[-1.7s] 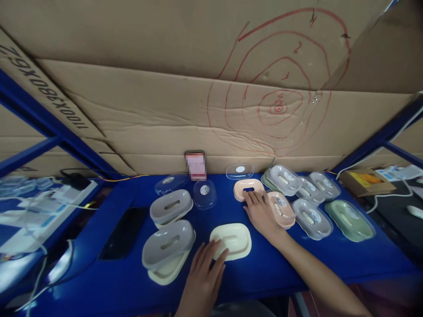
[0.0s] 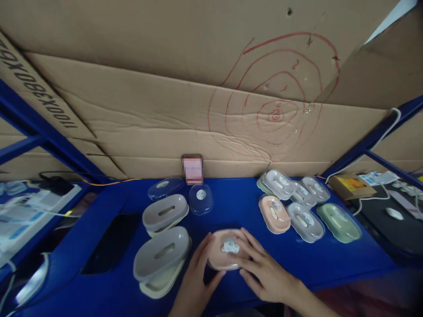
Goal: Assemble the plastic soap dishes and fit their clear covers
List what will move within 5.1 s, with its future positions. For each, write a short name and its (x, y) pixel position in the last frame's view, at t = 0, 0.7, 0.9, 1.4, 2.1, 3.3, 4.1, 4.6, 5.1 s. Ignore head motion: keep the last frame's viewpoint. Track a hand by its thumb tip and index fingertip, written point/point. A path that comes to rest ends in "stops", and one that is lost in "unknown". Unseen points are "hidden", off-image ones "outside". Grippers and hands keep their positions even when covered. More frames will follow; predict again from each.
pink slotted soap tray: (228, 249) (282, 212) (284, 213) (321, 207) (311, 192) stops
clear cover with sticker: (230, 247) (285, 209) (289, 210) (326, 205) (314, 189) stops
small pink slotted soap tray: (274, 214) (274, 214) (274, 214) (281, 214) (276, 210) (255, 226) (252, 234) (254, 235) (262, 203)
clear cover with sticker: (276, 209) (276, 208) (277, 208) (277, 208) (276, 213) (256, 224) (254, 232) (257, 232) (266, 200)
small gray slotted soap tray: (162, 253) (167, 249) (186, 243) stops
small cream soap dish base: (159, 284) (159, 284) (159, 284) (159, 284) (159, 284) (159, 284) (159, 284) (159, 284) (185, 274)
left hand: (215, 266)/(212, 238) (173, 274)/(178, 256) (189, 265)/(196, 252) (281, 241)/(282, 216) (283, 240)/(287, 229) (243, 239)/(252, 221) (247, 252)/(243, 219) (247, 251)/(245, 220) (192, 279)/(193, 254)
right hand: (247, 271)/(231, 254) (289, 229)/(288, 214) (293, 230)/(291, 216) (328, 221)/(334, 210) (289, 231)/(283, 215) (267, 247)/(260, 229) (261, 252)/(255, 233) (262, 254)/(256, 235) (227, 263)/(216, 242)

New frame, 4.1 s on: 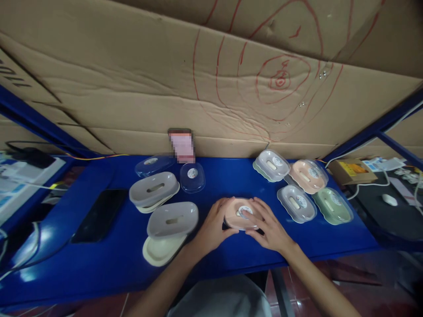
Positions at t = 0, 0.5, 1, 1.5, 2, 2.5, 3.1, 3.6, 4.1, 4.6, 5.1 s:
small pink slotted soap tray: (242, 214) (244, 215) (256, 184) stops
clear cover with sticker: (245, 211) (248, 212) (260, 181) stops
small gray slotted soap tray: (172, 220) (172, 220) (175, 219) (209, 222) (208, 216) (222, 195) (222, 195) (224, 196) (222, 196) stops
small cream soap dish base: (161, 249) (161, 249) (173, 246) (199, 242) (209, 223) (216, 208) (220, 209) (223, 210) hidden hidden hidden
left hand: (236, 230)/(234, 199) (236, 229)/(235, 200) (180, 251)/(180, 230) (192, 243)/(192, 222) (198, 239)/(203, 222) (200, 185)/(200, 181) (212, 206)/(219, 200) (212, 209)/(219, 203) (212, 209)/(219, 203) (210, 208)/(215, 205) (211, 203)/(213, 199)
right hand: (249, 230)/(244, 213) (250, 232)/(245, 216) (214, 239)/(203, 220) (221, 238)/(209, 229) (220, 231)/(206, 224) (223, 214)/(219, 201) (227, 212)/(222, 198) (232, 213)/(229, 198) (233, 215)/(226, 202) (229, 214)/(221, 204) (226, 214)/(220, 205)

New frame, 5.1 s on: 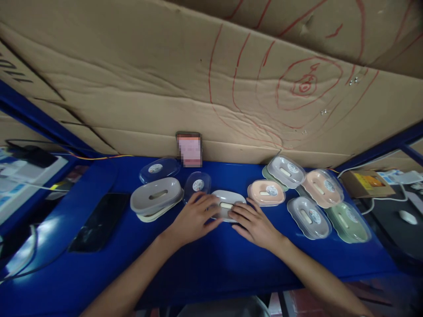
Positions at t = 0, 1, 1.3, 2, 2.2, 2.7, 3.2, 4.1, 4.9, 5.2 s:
small gray slotted soap tray: (227, 205) (232, 208) (232, 208) (230, 209) (230, 209) (234, 185) (243, 176) stops
clear cover with sticker: (198, 187) (230, 206) (230, 205) (232, 204) (232, 203) (238, 178) (243, 170) stops
gray slotted soap tray: (156, 195) (156, 195) (156, 195) (156, 195) (156, 195) (152, 195) (221, 214) (213, 224) (214, 215) (212, 219)
clear cover with sticker: (158, 171) (158, 171) (158, 171) (158, 171) (158, 171) (158, 171) (158, 171) (158, 171) (171, 209) (210, 213)
left hand: (219, 213)/(221, 209) (221, 225)/(234, 216) (222, 221)/(233, 206) (225, 220)/(236, 203) (225, 219)/(237, 203) (188, 207)/(188, 185) (208, 234)/(220, 220) (201, 242)/(205, 220) (171, 221)/(166, 206) (209, 227)/(207, 216)
right hand: (234, 225)/(228, 215) (236, 223)/(234, 202) (235, 224)/(238, 198) (236, 222)/(240, 199) (237, 218)/(237, 199) (235, 209)/(236, 190) (226, 234)/(219, 219) (220, 245)/(208, 235) (233, 224)/(226, 206) (226, 229)/(231, 197)

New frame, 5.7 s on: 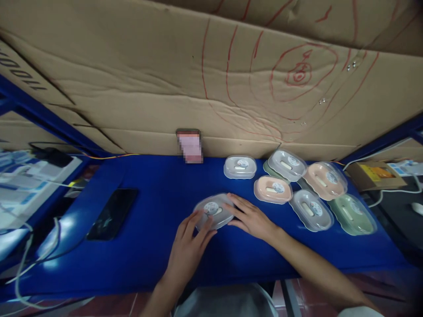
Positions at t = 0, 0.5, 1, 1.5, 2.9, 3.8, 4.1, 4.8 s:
small pink slotted soap tray: (273, 189) (273, 189) (254, 204) (246, 205) (238, 216) stops
clear cover with sticker: (277, 187) (277, 187) (262, 192) (269, 191) stops
gray slotted soap tray: (215, 214) (197, 206) (189, 212) (190, 210) (182, 193) stops
clear cover with sticker: (213, 210) (194, 202) (180, 184) (174, 174) stops
gray slotted soap tray: (287, 166) (287, 166) (287, 166) (287, 166) (287, 166) (222, 193) (221, 191) (272, 201)
clear cover with sticker: (290, 163) (290, 163) (290, 163) (290, 163) (290, 163) (226, 187) (246, 164) hidden
left hand: (211, 229)/(213, 217) (194, 217)/(189, 210) (182, 203)/(180, 193) (193, 219)/(197, 209) (219, 239)/(226, 225) (222, 206)/(207, 176) (221, 200)/(208, 178) (219, 204)/(225, 187)
right hand: (229, 223)/(222, 204) (239, 212)/(232, 193) (258, 200)/(252, 187) (247, 215)/(239, 204) unknown

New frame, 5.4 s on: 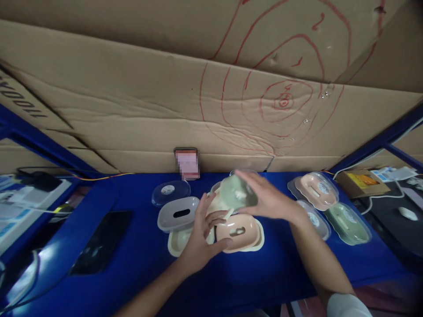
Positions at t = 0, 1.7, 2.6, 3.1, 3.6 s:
pink slotted soap tray: (319, 190) hidden (217, 188) (213, 178) (213, 178)
cream soap dish base: hidden hidden (207, 206) (208, 193) (208, 193)
clear cover with sticker: (323, 188) hidden (244, 178) stops
small green slotted soap tray: (237, 194) (247, 175) stops
gray slotted soap tray: hidden hidden (305, 192) (305, 191) (298, 186)
left hand: (228, 235)/(208, 196) (224, 232)/(227, 216) (212, 212)/(192, 186) (216, 220)/(224, 210) (220, 228)/(227, 215)

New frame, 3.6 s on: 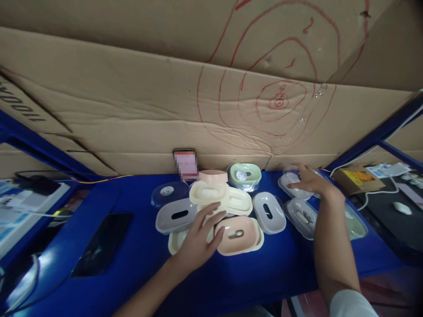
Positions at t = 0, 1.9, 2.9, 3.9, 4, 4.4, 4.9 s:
gray slotted soap tray: (295, 184) (268, 176) stops
large green slotted soap tray: (356, 224) (338, 217) (214, 210) (238, 201) stops
gray slotted soap tray: (301, 217) (301, 217) (301, 217) (302, 219) (303, 220) (303, 220) (313, 226)
clear cover with sticker: (307, 216) (307, 216) (307, 216) (305, 218) (306, 219) (305, 218) (276, 217)
left hand: (220, 227)/(226, 213) (227, 238)/(240, 235) (216, 224)/(196, 193) (157, 201)/(149, 196) (158, 201)/(149, 195) (214, 259)/(217, 243) (248, 276)/(256, 257)
right hand: (288, 185)/(287, 162) (329, 211)/(345, 200) (225, 205)/(216, 185) (295, 219)/(296, 204) (302, 225)/(307, 209) (301, 227)/(307, 210) (272, 234)/(272, 212)

